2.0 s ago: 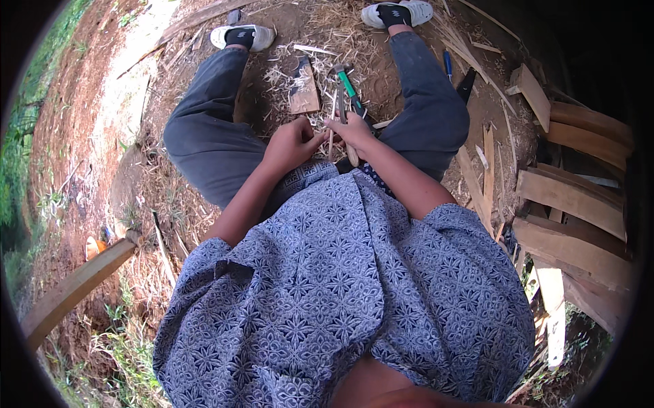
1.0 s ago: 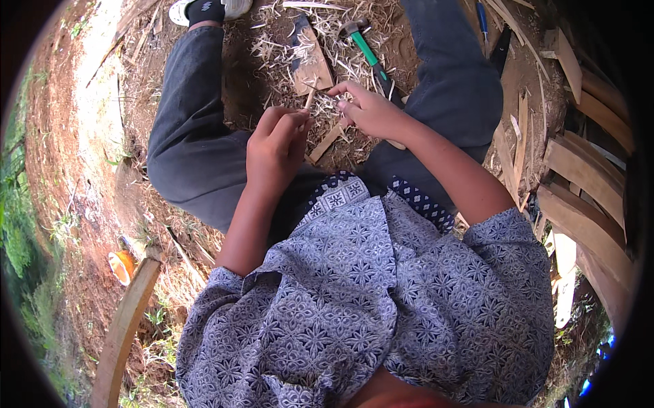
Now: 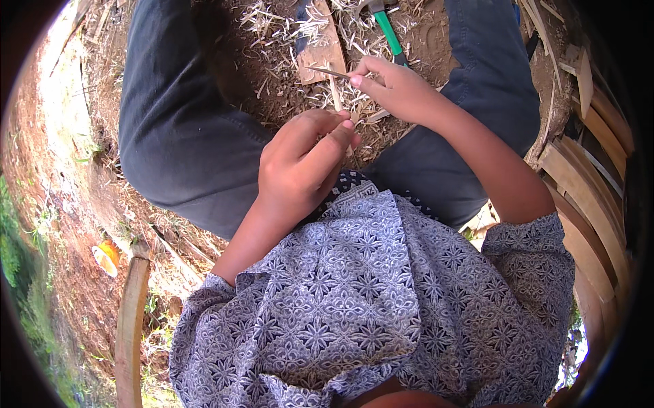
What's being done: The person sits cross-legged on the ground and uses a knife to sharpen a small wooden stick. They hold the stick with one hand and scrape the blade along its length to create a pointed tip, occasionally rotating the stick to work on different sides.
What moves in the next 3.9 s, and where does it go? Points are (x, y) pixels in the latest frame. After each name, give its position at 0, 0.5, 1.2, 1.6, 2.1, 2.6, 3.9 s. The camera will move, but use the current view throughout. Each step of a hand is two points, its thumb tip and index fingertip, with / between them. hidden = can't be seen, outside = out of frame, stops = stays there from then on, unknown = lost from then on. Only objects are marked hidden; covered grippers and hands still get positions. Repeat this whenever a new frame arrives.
curved knife with wooden handle: (354, 80) (353, 70) (351, 74) (369, 94) (350, 69) (359, 76) (362, 91)
left hand: (344, 144)/(350, 124) (349, 141)/(362, 129) (344, 137)/(352, 121) (347, 137)/(346, 127) (351, 137)/(349, 127) (350, 135)/(350, 125) (350, 131)/(334, 130)
right hand: (355, 81)/(361, 81) (349, 74)/(355, 71) (346, 76)/(353, 75) (367, 92)/(370, 89) (345, 69)/(350, 66) (355, 78)/(359, 75) (359, 92)/(365, 87)

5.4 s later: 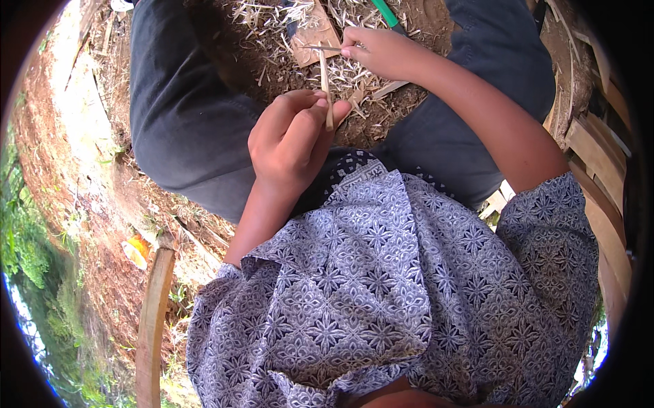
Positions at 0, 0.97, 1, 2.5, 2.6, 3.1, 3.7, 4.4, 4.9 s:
thin wooden stick: (326, 89) (329, 85) (330, 86) (294, 78) (296, 75) (319, 72) (330, 82) (346, 89) (343, 83)
curved knife with wooden handle: (350, 51) (353, 45) (352, 44) (354, 73) (355, 79) (323, 59) (337, 60) (373, 75) (358, 61)
left hand: (342, 105)/(322, 108) (346, 103)/(325, 108) (346, 103)/(325, 108) (290, 77)/(284, 80) (293, 77)/(284, 83) (326, 86)/(317, 89) (347, 75)/(336, 81) (371, 96)/(354, 103) (367, 88)/(354, 96)
right hand: (343, 52)/(350, 50) (347, 45)/(354, 44) (345, 44)/(352, 42) (332, 61)/(332, 58) (336, 66)/(333, 68) (316, 58)/(322, 55) (333, 61)/(337, 56) (366, 76)/(371, 70) (357, 61)/(360, 56)

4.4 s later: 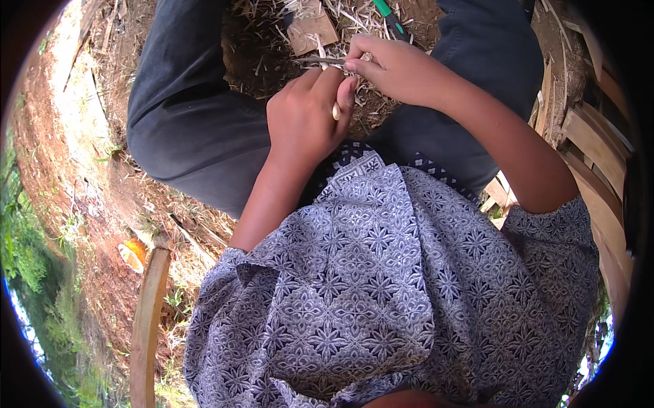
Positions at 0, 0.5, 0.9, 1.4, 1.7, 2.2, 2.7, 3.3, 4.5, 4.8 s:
thin wooden stick: (327, 74) (325, 70) (317, 69) (312, 69) (312, 67) (318, 69) (313, 67) (328, 74) stops
curved knife with wooden handle: (355, 64) (342, 54) (344, 40) (336, 57) (344, 32) (336, 57) (347, 57) (341, 32) (356, 51) (343, 38)
left hand: (350, 79)/(336, 88) (346, 72)/(336, 82) (337, 72)/(327, 85) (333, 70)/(320, 81) (328, 70)/(319, 81) (332, 75)/(326, 78) (327, 73)/(320, 79) (355, 86)/(339, 90) (360, 77)/(337, 83) (348, 71)/(337, 77)
right hand: (348, 64)/(353, 61) (340, 53)/(344, 49) (341, 42)/(349, 41) (332, 58)/(340, 55) (337, 32)/(343, 32) (331, 57)/(339, 54) (343, 55)/(351, 53) (337, 33)/(342, 30) (350, 52)/(358, 50) (334, 40)/(343, 37)

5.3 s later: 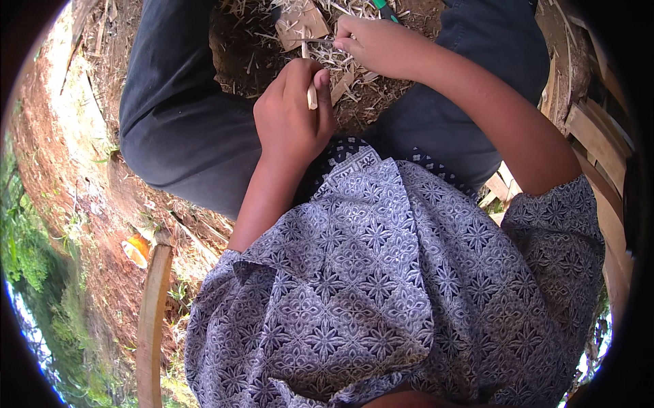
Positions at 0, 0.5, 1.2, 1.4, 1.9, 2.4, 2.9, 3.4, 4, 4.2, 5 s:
thin wooden stick: (308, 66) (303, 60) (293, 61) (302, 60) (286, 55) (287, 53) (294, 51) (294, 49) (309, 59) (332, 67) (326, 63)
curved knife with wooden handle: (342, 42) (342, 21) (336, 45) (339, 29) (351, 48) (338, 47) (342, 20) (359, 28) (340, 52) (347, 33) (337, 36)
left hand: (321, 69)/(316, 73) (313, 63)/(313, 71) (303, 61)/(301, 72) (316, 62)/(310, 70) (288, 65)/(294, 62) (289, 60)/(292, 68) (296, 53)/(297, 67) (277, 61)/(293, 56) (316, 66)/(313, 73) (341, 80)/(338, 79) (339, 75)/(335, 76)
right hand: (336, 42)/(345, 40) (348, 33)/(351, 26) (329, 44)/(337, 43) (332, 29)/(340, 30) (347, 45)/(353, 45) (329, 44)/(339, 43) (351, 29)/(353, 28) (344, 19)/(351, 23) (337, 50)/(350, 47) (341, 36)/(350, 34) (334, 33)/(343, 32)

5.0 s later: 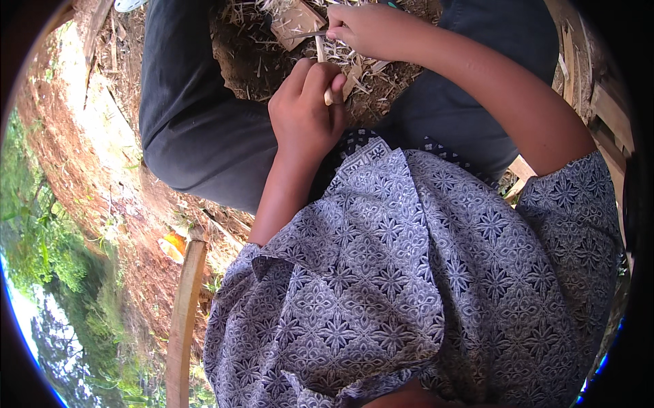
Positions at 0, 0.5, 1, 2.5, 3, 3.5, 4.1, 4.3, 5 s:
thin wooden stick: (323, 64) (300, 62) (303, 63) (300, 61) (305, 60) (298, 60) (295, 59) (296, 59) (305, 39)
curved knife with wooden handle: (337, 33) (336, 24) (332, 46) (338, 30) (329, 18) (335, 44) (330, 18) (332, 46) (358, 24)
left hand: (338, 74)/(334, 75) (308, 67)/(310, 70) (314, 69)/(313, 70) (310, 65)/(311, 72) (318, 64)/(318, 71) (309, 62)/(308, 68) (308, 61)/(307, 65) (314, 61)/(309, 64) (339, 81)/(332, 51)
right hand: (333, 31)/(343, 28) (333, 20)/(344, 18) (337, 47)/(350, 44) (332, 27)/(341, 26) (330, 19)/(341, 18) (333, 40)/(339, 35) (327, 17)/(336, 17) (326, 45)/(337, 41) (303, 13)/outside

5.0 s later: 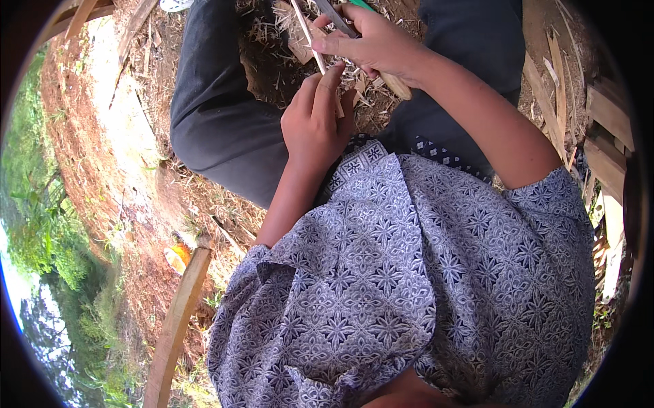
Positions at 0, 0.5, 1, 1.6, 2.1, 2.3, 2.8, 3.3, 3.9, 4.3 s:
thin wooden stick: (318, 56) (306, 57) (306, 60) (303, 62) (312, 68) (347, 21) outside outside (401, 36) (296, 17)
curved knife with wooden handle: (361, 45) (348, 39) (369, 44) (361, 41) (372, 41) (392, 20) outside outside (410, 16) outside
left hand: (346, 95)/(340, 67) (257, 55)/(259, 33) (258, 60)/(262, 47) (188, 64)/(200, 50) (178, 87)/(204, 68) (144, 151)/(139, 89) (387, 366)/(455, 385) (400, 319)/(474, 321) (322, 34)/(312, 3) (269, 56)/(257, 63)
right hand: (316, 33)/(318, 24) (319, 69)/(310, 44) (343, 61)/(325, 47) (334, 66)/(319, 47) (348, 63)/(332, 43) (368, 25)/(353, 11) outside outside (389, 25)/(380, 12) outside

